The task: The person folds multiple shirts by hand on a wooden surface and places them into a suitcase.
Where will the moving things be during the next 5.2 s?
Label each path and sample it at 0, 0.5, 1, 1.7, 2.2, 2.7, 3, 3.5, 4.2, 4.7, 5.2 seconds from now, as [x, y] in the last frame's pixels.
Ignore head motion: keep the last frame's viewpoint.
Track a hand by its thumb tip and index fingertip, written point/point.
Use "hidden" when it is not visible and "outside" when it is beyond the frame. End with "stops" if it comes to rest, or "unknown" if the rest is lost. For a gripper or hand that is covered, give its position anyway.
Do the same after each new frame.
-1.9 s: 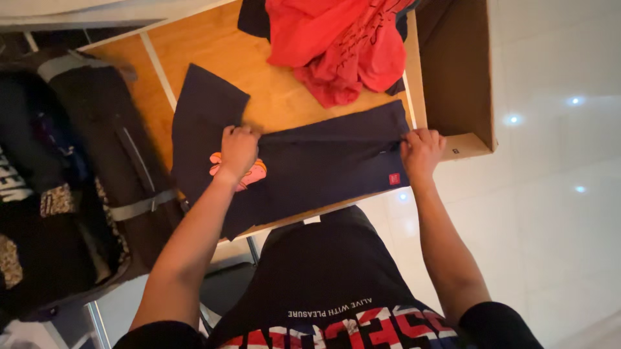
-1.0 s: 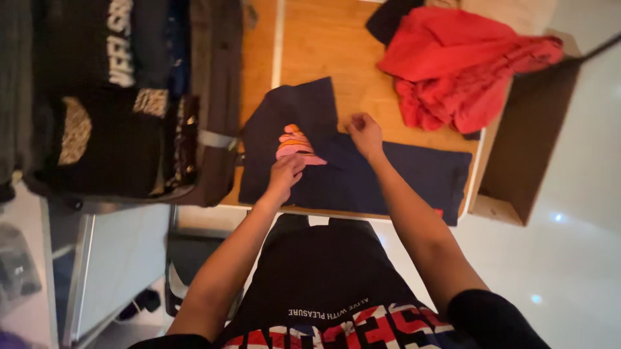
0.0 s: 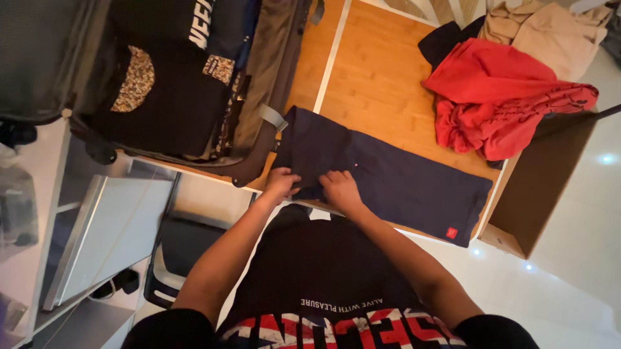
navy T-shirt with pink print: [376, 176] [380, 180] [385, 182] [386, 185] [376, 185] [379, 187] [386, 190] [382, 191] [362, 180] [355, 174] [368, 179]
left hand: [300, 176]/[298, 174] [295, 183]/[293, 185] [307, 141]/[302, 141] [386, 185]/[385, 176] [358, 170]/[358, 169] [353, 173]/[350, 171] [356, 186]/[359, 178] [434, 196]/[423, 196] [383, 177]/[383, 176] [359, 180]/[355, 163] [377, 193]/[375, 189]
right hand: [324, 191]/[319, 184] [335, 193]/[334, 187] [361, 148]/[368, 138] [471, 217]/[490, 222] [470, 217]/[478, 223] [473, 218]/[481, 223] [474, 218]/[480, 222] [471, 221]/[481, 223] [390, 211]/[397, 195] [405, 204]/[423, 203] [430, 200]/[432, 203]

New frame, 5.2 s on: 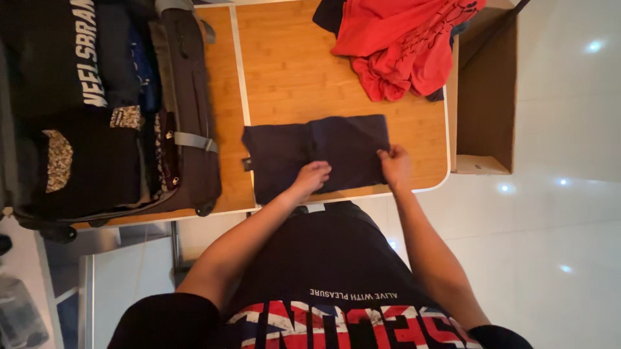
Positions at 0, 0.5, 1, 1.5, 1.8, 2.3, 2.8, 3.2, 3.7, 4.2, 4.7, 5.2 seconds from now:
navy T-shirt with pink print: [316, 157] [297, 160] [284, 163] [287, 166] [290, 164] [292, 129] [294, 148] [297, 146] [293, 143] [296, 159] [291, 156] [313, 155]
left hand: [328, 167]/[329, 164] [300, 146]/[301, 150] [266, 174]/[263, 167] [290, 175]/[283, 165] [288, 160]/[288, 163] [248, 141]/[275, 137] [272, 164]/[265, 170] [272, 168]/[266, 171] [277, 180]/[271, 182] [282, 155]/[272, 142] [287, 139]/[280, 121] [297, 151]/[285, 141]
right hand: [378, 152]/[383, 154] [298, 189]/[293, 166] [297, 205]/[295, 187] [308, 177]/[322, 161] [305, 165]/[311, 157] [295, 171]/[279, 154] [324, 138]/[334, 135] [331, 122]/[328, 127] [327, 127]/[332, 122] [331, 184]/[334, 191] [309, 179]/[309, 186] [346, 151]/[349, 154]

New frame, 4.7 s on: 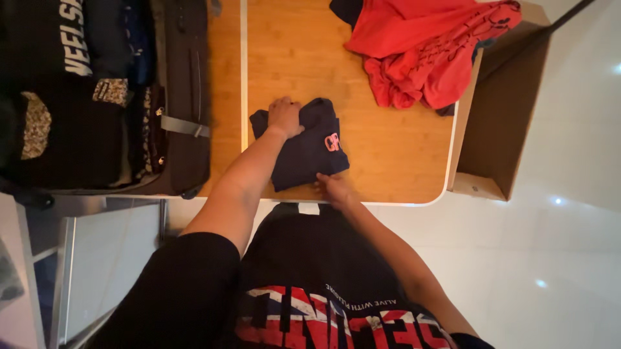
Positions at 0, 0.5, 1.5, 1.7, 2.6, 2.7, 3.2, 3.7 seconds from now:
navy T-shirt with pink print: [303, 145] [326, 148] [238, 167] [164, 164] [126, 166] [130, 162] [135, 161] [139, 159]
left hand: [302, 128]/[298, 107] [310, 142]/[299, 129] [211, 156]/[194, 141] [137, 159]/[122, 146] [129, 143]/[100, 124] [134, 144]/[105, 127] [137, 146]/[109, 128] [140, 145]/[110, 127]
right hand: [317, 172]/[315, 179] [360, 150]/[362, 153] [279, 167]/[270, 159] [207, 167]/[199, 158] [130, 164]/[104, 132] [138, 163]/[116, 135] [149, 163]/[121, 136] [155, 161]/[127, 135]

